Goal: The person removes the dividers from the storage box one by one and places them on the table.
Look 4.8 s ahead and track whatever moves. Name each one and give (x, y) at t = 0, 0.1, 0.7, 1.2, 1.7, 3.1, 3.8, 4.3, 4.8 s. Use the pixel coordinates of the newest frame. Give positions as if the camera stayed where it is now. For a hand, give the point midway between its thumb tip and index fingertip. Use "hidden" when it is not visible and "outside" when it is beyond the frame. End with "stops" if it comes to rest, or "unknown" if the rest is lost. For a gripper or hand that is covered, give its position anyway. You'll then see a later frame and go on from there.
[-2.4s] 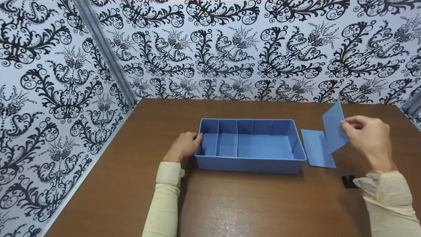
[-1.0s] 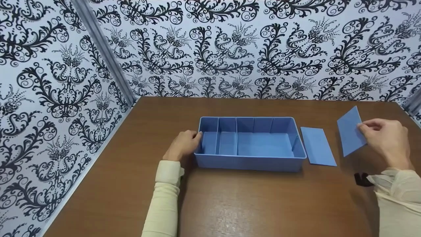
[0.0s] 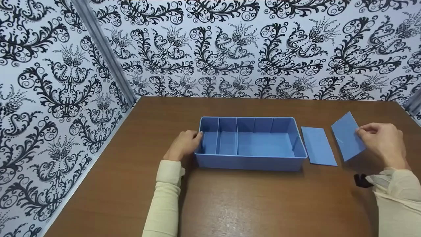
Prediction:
blue plastic divider: (348, 136) (348, 137) (347, 139) (346, 141) (347, 142) (348, 145) (346, 147) (341, 147) (341, 147)
right hand: (357, 131) (357, 131) (356, 134) (357, 136) (360, 139) (363, 147) (364, 148) (361, 147) (348, 136)

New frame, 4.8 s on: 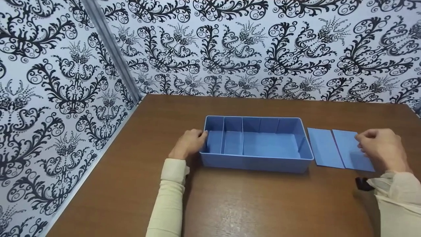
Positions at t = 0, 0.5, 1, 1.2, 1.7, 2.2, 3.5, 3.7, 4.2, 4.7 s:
right hand: (356, 139) (322, 130) (290, 131) (282, 129) (268, 126) (259, 127) (245, 136) (244, 138) (242, 142) (242, 143)

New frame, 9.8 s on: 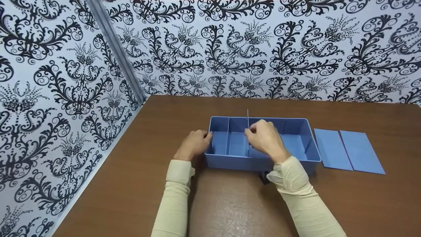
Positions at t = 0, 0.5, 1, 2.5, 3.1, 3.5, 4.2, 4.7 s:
right hand: (248, 137) (249, 136) (248, 135) (251, 133) (251, 133) (253, 133) (254, 132) (254, 125)

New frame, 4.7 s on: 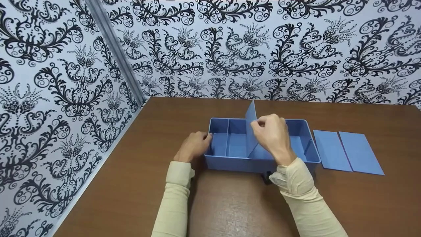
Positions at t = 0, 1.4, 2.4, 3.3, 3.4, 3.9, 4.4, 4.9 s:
blue plastic divider: (251, 128) (255, 125) (282, 125) (310, 124) (314, 125) (343, 127) (363, 129) (379, 130)
right hand: (254, 126) (258, 121) (288, 120) (316, 120) (320, 122) (352, 123) (374, 125) (391, 129)

